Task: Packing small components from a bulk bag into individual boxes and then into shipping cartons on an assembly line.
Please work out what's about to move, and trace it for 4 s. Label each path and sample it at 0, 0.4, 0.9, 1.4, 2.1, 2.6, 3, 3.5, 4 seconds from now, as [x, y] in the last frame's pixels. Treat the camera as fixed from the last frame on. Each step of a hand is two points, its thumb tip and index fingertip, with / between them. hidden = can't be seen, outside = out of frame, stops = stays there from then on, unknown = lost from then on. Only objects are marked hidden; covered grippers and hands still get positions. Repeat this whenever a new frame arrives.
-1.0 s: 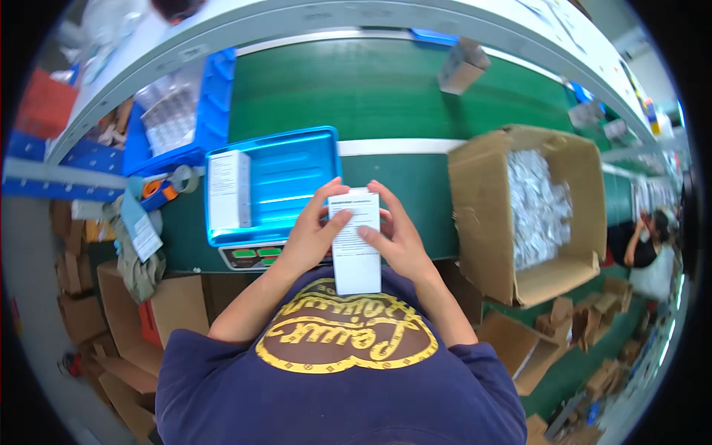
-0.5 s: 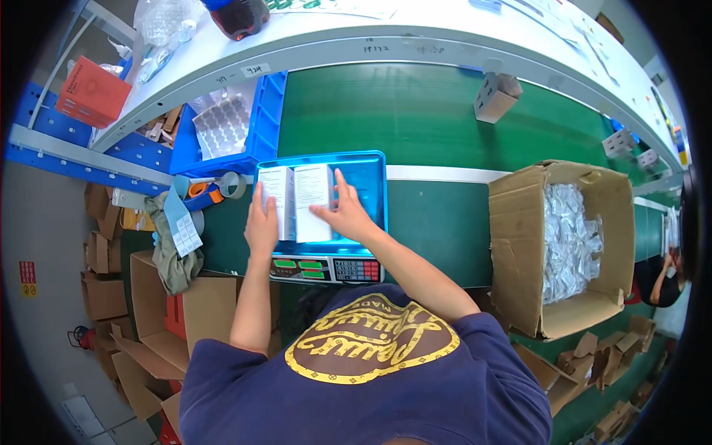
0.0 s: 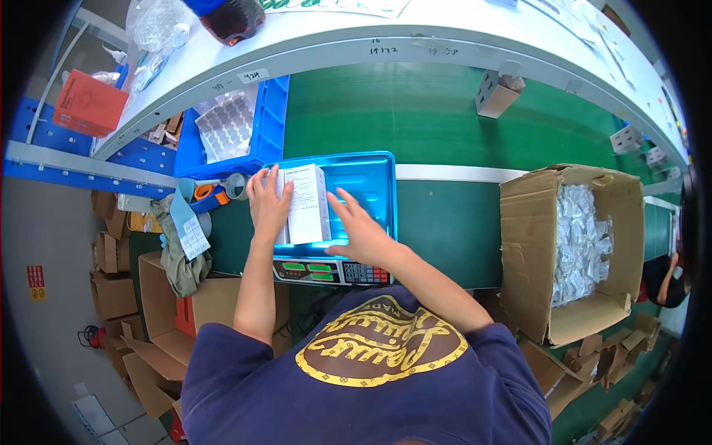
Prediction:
white printed product box: [500, 95] [500, 95] [500, 95] [498, 133] [486, 213] [454, 307] [448, 308] [449, 315] [436, 307]
small clear bag of components: hidden hidden [558, 236] [567, 241] [501, 211] [453, 249] hidden hidden hidden
left hand: [288, 187]/[275, 169] [278, 178]/[262, 161] [436, 108]/[416, 80] [453, 102]/[441, 80] [461, 233]/[459, 168] [431, 287]/[437, 248] [436, 282]/[439, 247] [433, 296]/[433, 244] [423, 292]/[423, 224]
right hand: [332, 252]/[332, 198] [583, 207]/[589, 194] [556, 252]/[562, 236] [562, 252]/[573, 242] [485, 242]/[505, 224] [450, 298]/[459, 256] [463, 268]/[473, 258] [459, 275]/[448, 260] [458, 263]/[436, 249]

